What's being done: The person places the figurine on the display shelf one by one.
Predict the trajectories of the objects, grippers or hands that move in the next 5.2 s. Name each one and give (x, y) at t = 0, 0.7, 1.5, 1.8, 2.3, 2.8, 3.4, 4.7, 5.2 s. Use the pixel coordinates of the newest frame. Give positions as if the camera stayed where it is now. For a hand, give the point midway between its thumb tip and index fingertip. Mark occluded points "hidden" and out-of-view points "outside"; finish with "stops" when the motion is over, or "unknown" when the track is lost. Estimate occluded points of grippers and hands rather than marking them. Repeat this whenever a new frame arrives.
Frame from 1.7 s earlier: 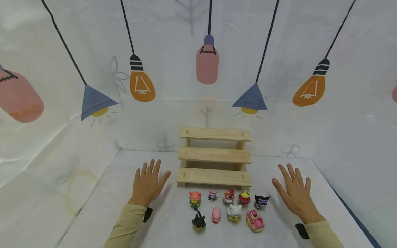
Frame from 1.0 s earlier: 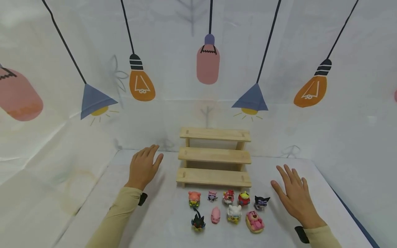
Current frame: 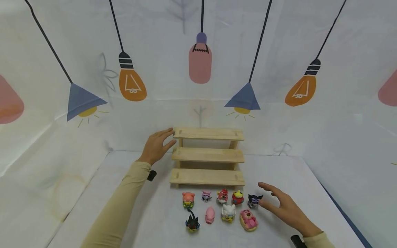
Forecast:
black and purple Kuromi figurine: (254, 201) (254, 201) (254, 194) (250, 182) (231, 166) (209, 148) (193, 131) (185, 128) (186, 128)
right hand: (260, 195) (256, 204) (257, 196) (253, 184) (233, 169) (209, 149) (193, 131) (185, 126) (190, 123)

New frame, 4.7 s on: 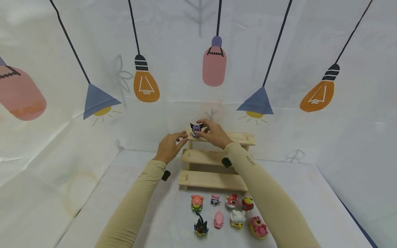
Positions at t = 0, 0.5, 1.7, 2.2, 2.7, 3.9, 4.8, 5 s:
red figurine with yellow-green top: (247, 203) (247, 203) (247, 203) (247, 203) (247, 203) (248, 203) (249, 194) (247, 188)
right hand: (196, 128) (202, 125) (235, 154) (249, 178) (252, 194) (250, 207) (251, 198) (250, 192)

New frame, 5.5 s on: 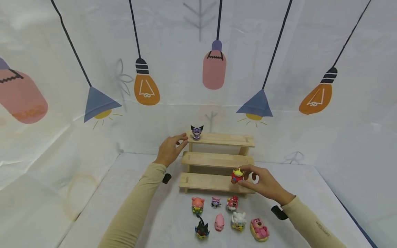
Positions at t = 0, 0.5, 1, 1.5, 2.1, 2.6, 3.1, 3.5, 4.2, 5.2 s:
red figurine with yellow-green top: (237, 176) (227, 161) (220, 148) (218, 135) stops
right hand: (240, 179) (230, 164) (223, 149) (220, 135) (217, 133) (217, 132) (224, 132) (232, 144) (244, 166) (264, 197)

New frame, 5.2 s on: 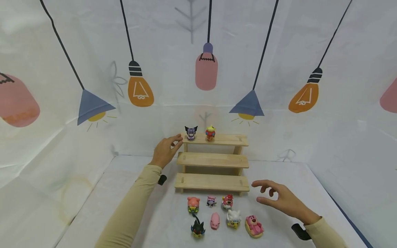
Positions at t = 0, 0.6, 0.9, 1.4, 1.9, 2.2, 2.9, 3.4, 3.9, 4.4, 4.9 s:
pink bear figurine on yellow base: (254, 227) (254, 227) (254, 227) (254, 227) (253, 227) (252, 224) (250, 221) (251, 220) (252, 216) (254, 209) (251, 195)
right hand: (257, 194) (260, 212) (259, 221) (257, 227) (256, 228) (254, 227) (252, 224) (253, 224) (255, 219) (256, 212) (253, 199)

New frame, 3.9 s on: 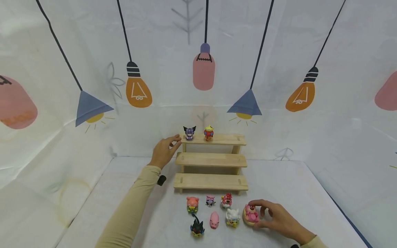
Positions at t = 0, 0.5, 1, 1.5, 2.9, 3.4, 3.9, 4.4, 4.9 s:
pink bear figurine on yellow base: (251, 215) (253, 208) (250, 194) (239, 182) (230, 139) (227, 135) stops
right hand: (253, 218) (255, 211) (251, 198) (240, 186) (231, 140) (228, 136) stops

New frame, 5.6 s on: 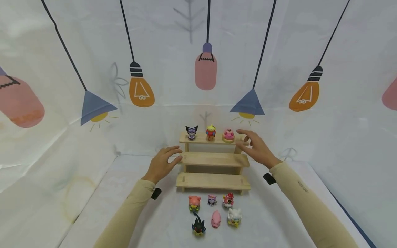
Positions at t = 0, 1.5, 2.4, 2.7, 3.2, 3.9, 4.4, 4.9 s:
right hand: (238, 139) (246, 208) (240, 222) (239, 222) (238, 222) stops

